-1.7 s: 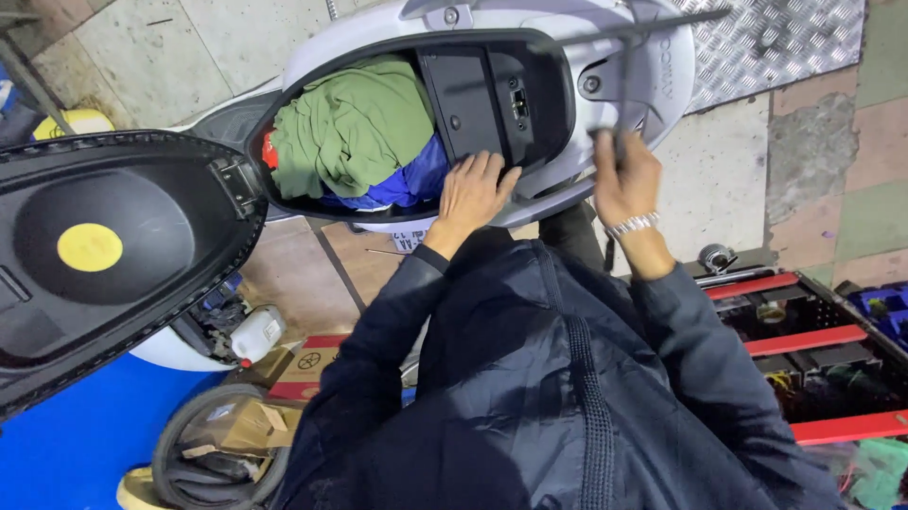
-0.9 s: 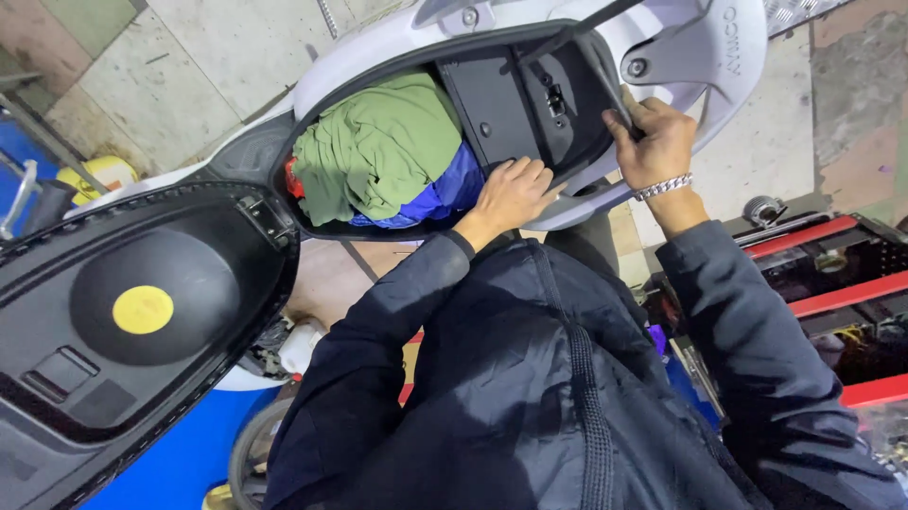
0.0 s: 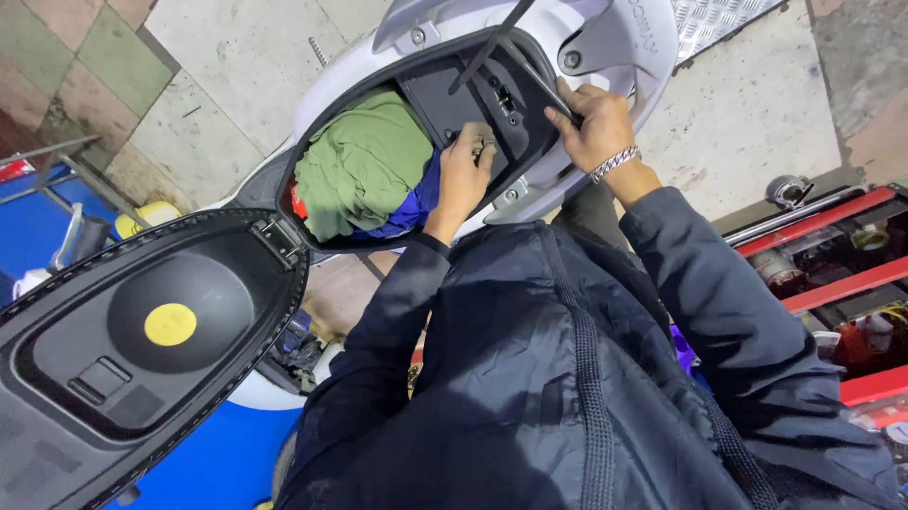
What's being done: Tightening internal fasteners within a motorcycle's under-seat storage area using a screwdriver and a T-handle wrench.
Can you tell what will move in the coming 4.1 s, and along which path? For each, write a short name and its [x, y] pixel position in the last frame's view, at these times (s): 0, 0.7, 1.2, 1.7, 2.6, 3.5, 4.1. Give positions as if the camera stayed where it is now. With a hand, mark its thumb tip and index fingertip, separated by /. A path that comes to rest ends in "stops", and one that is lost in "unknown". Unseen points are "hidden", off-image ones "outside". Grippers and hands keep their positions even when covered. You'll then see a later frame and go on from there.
left hand: [487, 146]/[492, 135] [510, 127]/[512, 117] [518, 126]/[504, 126] [530, 120]/[505, 127] [513, 132]/[516, 115] [501, 127]/[517, 125] [473, 145]/[471, 145]

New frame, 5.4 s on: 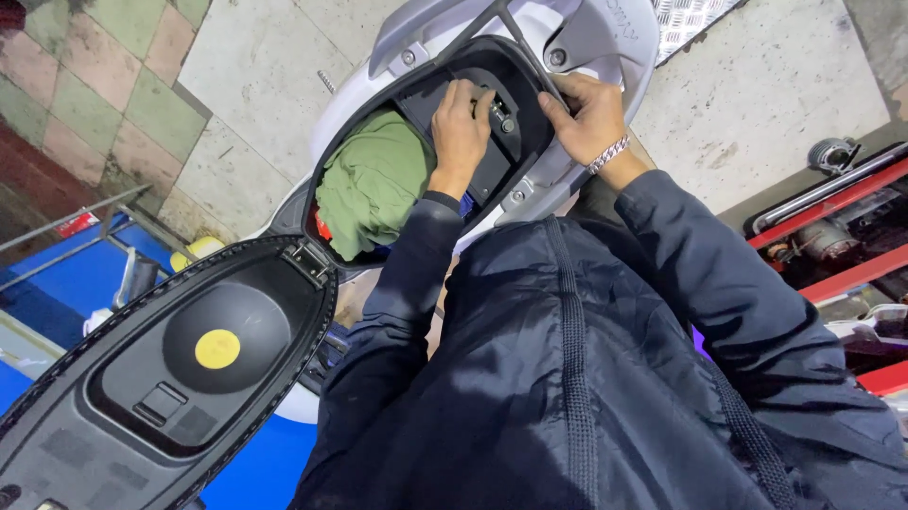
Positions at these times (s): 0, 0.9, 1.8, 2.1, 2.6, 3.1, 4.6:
black T-handle wrench: [533, 60] [535, 65] [516, 48] [467, 61] [473, 63] [466, 90] [423, 59]
left hand: [489, 93]/[478, 103] [481, 97]/[486, 93] [466, 97]/[479, 68] [470, 96]/[460, 89] [459, 99]/[459, 88] [470, 100]/[465, 90] [453, 99]/[458, 103]
right hand: [540, 96]/[541, 78] [542, 99]/[541, 80] [509, 94]/[509, 79] [457, 81]/[463, 77] [464, 78]/[446, 69] [457, 96]/[453, 96] [470, 76]/[456, 63]

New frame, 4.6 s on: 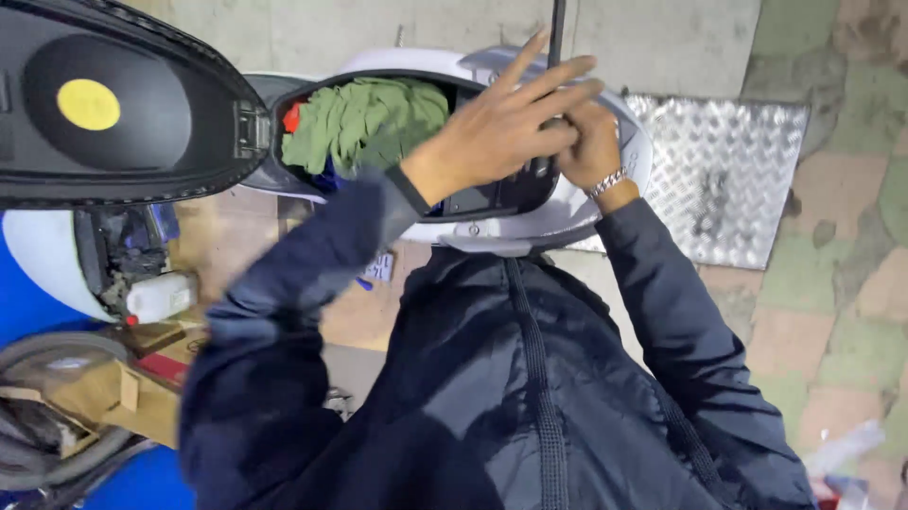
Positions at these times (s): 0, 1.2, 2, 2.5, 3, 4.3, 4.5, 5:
black T-handle wrench: [552, 85] [550, 125] [540, 126] [544, 133] [554, 152] [565, 127] [568, 122] [538, 122]
left hand: [562, 118]/[567, 122] [578, 113]/[554, 138] [554, 90]/[553, 110] [562, 104]/[572, 96] [556, 155]/[563, 146] [590, 142]/[570, 104] [561, 150]/[551, 90] [554, 88]/[536, 87]
right hand: [550, 126]/[548, 111] [537, 139]/[544, 110] [547, 153]/[551, 158] [549, 159]/[552, 162] [532, 168]/[551, 175] [572, 125]/[588, 126] [599, 116]/[605, 111] [522, 155]/[554, 100]

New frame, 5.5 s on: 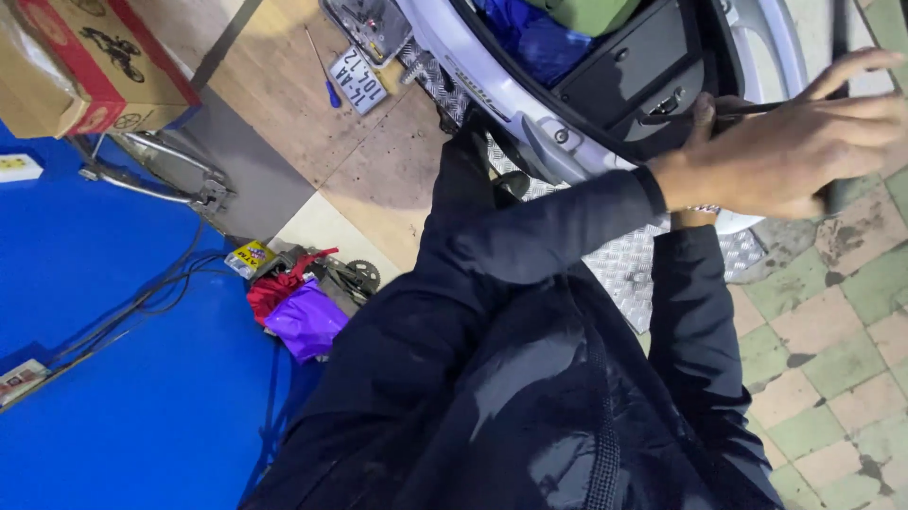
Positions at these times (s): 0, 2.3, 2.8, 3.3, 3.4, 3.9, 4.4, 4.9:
black T-handle wrench: [773, 108] [372, 76] [368, 76] [357, 81] [349, 84] [340, 64] outside outside
green cloth: [593, 10] [593, 10] [593, 10] [593, 10] [593, 10] [593, 10] outside outside
right hand: [757, 112]/[802, 99] [374, 70]/[373, 77] [370, 72]/[365, 80] [357, 75]/[352, 88] [348, 80]/[345, 91] [339, 52]/[322, 76] outside/[486, 4] outside

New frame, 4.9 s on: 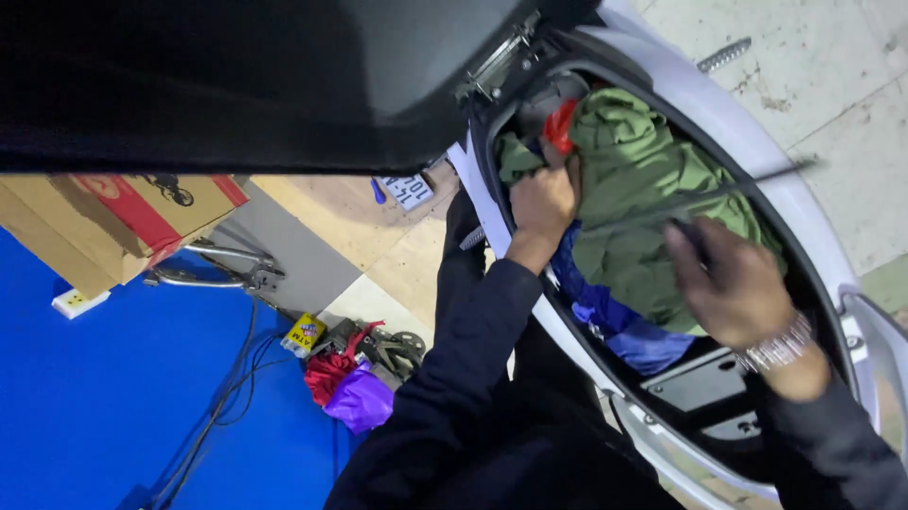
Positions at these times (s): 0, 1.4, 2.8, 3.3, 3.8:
black T-handle wrench: [692, 234] [616, 241] [646, 150] [667, 148] [689, 219]
green cloth: [653, 198] [710, 232] [681, 203] stops
red plastic bag: [560, 127] [626, 155] [597, 197] stops
grey fabric item: [546, 106] [559, 180] [550, 241] [560, 231] [547, 235]
left hand: [574, 164]/[542, 138] [471, 207]/[474, 196] [547, 184]/[541, 182] [554, 179]/[547, 181] [575, 135]/[568, 130]
right hand: [663, 236]/[667, 251] [558, 217]/[578, 206] [570, 154]/[557, 141] [563, 139]/[553, 142] [571, 192]/[576, 202]

